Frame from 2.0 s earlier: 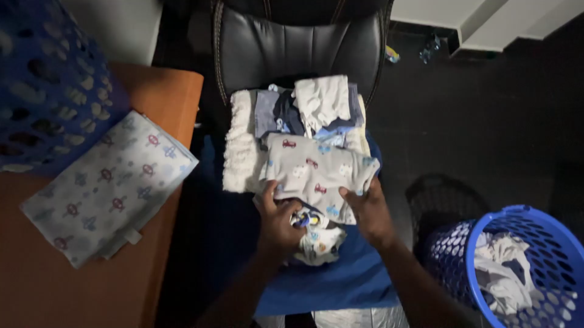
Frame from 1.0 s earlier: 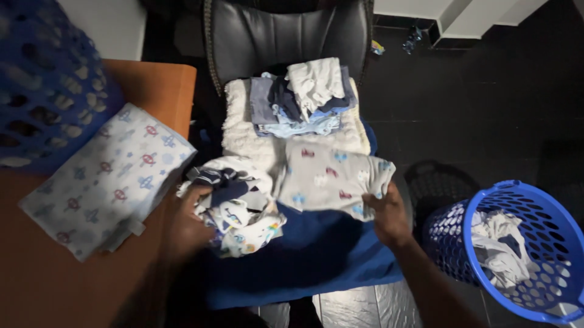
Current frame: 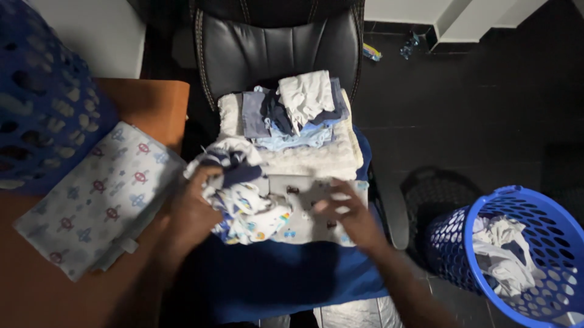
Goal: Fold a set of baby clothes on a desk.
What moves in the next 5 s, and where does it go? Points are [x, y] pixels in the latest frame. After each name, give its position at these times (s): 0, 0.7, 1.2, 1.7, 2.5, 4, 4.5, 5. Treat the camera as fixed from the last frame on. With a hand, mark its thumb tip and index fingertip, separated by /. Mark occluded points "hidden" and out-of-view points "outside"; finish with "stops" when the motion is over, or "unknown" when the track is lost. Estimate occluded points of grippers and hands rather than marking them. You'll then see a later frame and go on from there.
white rainbow-print baby sleepsuit with blue trim: [251, 214] [286, 206] [282, 204] [290, 195] [34, 323] outside outside outside
crumpled navy and white baby clothes: [228, 166] [241, 199] [241, 198] [238, 211] stops
left hand: [235, 208]/[221, 171] [235, 225]/[225, 207] [242, 226]/[220, 200] [262, 237]/[240, 186] outside/[93, 262] unknown
right hand: [322, 210]/[330, 184] [301, 184]/[296, 177] [306, 162]/[305, 156] [295, 140]/[289, 129] [86, 262]/[7, 252] outside outside outside

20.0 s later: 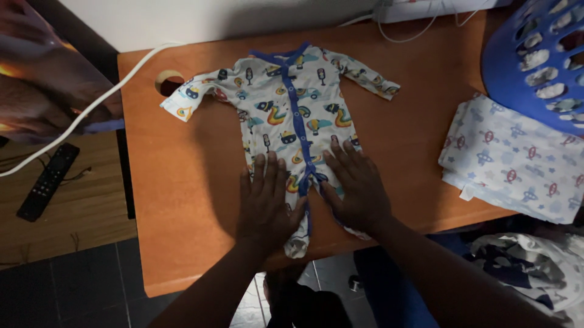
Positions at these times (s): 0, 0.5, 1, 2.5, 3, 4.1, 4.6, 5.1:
left hand: [303, 198]/[279, 161] [303, 198]/[280, 160] [303, 198]/[279, 160] [305, 197]/[282, 160] [304, 196]/[279, 160] [310, 130]/[301, 100] [299, 137]/[292, 104] [303, 128]/[292, 96]
right hand: [325, 185]/[328, 152] [324, 184]/[327, 152] [325, 184]/[327, 151] [325, 185]/[328, 151] [323, 185]/[325, 152] [302, 138]/[299, 111] [307, 128]/[305, 98] [303, 131]/[303, 100]

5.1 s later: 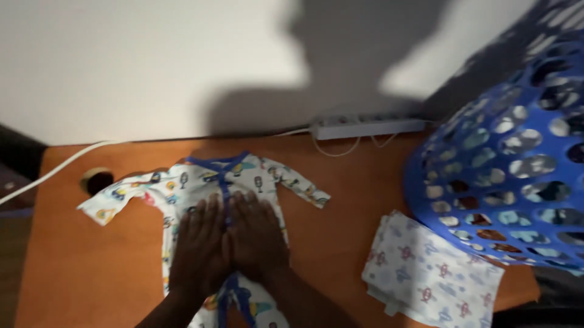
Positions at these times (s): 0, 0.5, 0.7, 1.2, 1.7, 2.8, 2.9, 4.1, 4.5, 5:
right hand: [229, 234]/[233, 202] [229, 226]/[232, 195] [230, 225]/[233, 194] [231, 225]/[234, 194] [229, 229]/[233, 198] [233, 221]/[232, 195] stops

